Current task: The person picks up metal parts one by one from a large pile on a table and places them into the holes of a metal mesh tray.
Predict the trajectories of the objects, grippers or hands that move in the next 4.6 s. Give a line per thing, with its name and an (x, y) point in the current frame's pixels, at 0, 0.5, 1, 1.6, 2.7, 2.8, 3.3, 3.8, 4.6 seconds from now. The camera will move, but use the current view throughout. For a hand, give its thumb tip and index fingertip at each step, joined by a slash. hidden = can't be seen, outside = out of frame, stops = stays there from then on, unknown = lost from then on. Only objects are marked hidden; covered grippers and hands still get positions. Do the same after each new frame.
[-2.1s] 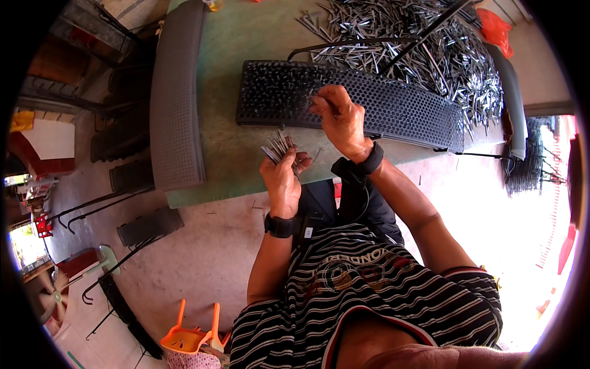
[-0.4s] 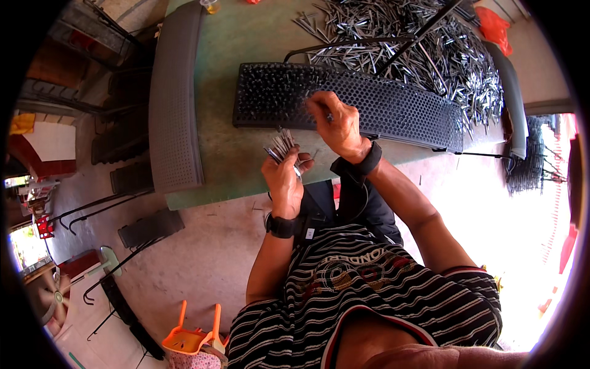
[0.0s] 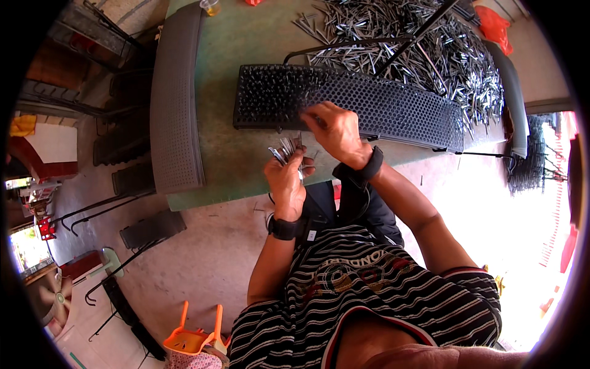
bunch of thin metal parts: (288, 152) (295, 143) (297, 141) (292, 143) stops
left hand: (300, 149)/(298, 144) (307, 144)/(305, 135) (308, 142)/(308, 136) (307, 144)/(303, 134) stops
right hand: (308, 117)/(312, 113) (335, 82)/(339, 80) (318, 100)/(322, 95) (327, 87)/(329, 83) (318, 93)/(321, 91) (318, 98)/(322, 93) (327, 92)/(330, 88) (320, 100)/(319, 97) (315, 101)/(317, 96)

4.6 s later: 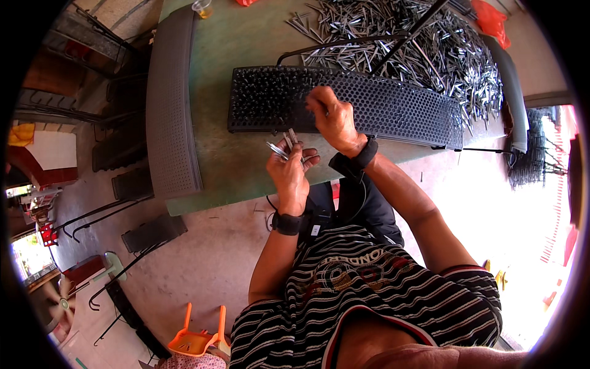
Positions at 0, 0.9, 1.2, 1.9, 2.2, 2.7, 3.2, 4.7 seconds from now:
bunch of thin metal parts: (287, 147) (287, 147) (290, 147) (299, 137) (302, 138) (309, 133) (299, 130) (303, 128)
left hand: (298, 144)/(296, 137) (299, 147)/(299, 138) (305, 144)/(303, 135) (312, 136)/(310, 129) (311, 136)/(310, 131) (315, 136)/(313, 124) (304, 137)/(306, 129) (306, 136)/(308, 127)
right hand: (310, 101)/(312, 96) (309, 104)/(310, 99) (311, 114)/(313, 107) (336, 74)/(338, 69) (328, 81)/(328, 77) (339, 81)/(343, 72) (330, 77)/(334, 72) (325, 81)/(329, 74)

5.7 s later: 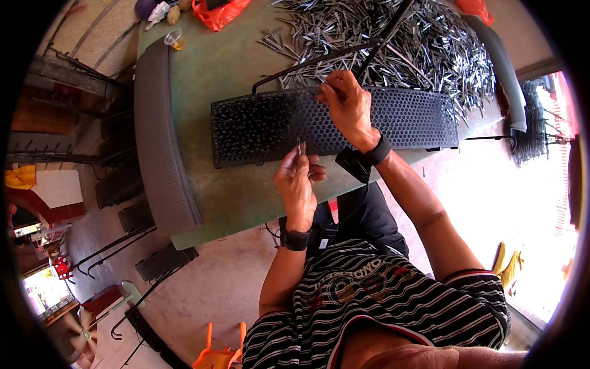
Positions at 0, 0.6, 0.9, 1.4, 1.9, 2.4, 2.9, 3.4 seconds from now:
bunch of thin metal parts: (301, 149) (294, 146) (302, 140) (297, 141) (302, 139) (321, 124) hidden hidden
left hand: (304, 154)/(305, 147) (295, 153)/(298, 146) (305, 147)/(308, 141) (300, 148)/(303, 143) (304, 148)/(308, 142) (319, 143)/(323, 138) (327, 150)/(329, 145) (310, 149)/(308, 140)
right hand: (326, 86)/(329, 81) (316, 92)/(315, 89) (311, 133)/(310, 129) (329, 83)/(332, 79) (323, 87)/(324, 84) (325, 113)/(325, 114) (334, 86)/(335, 77) (324, 90)/(324, 89)

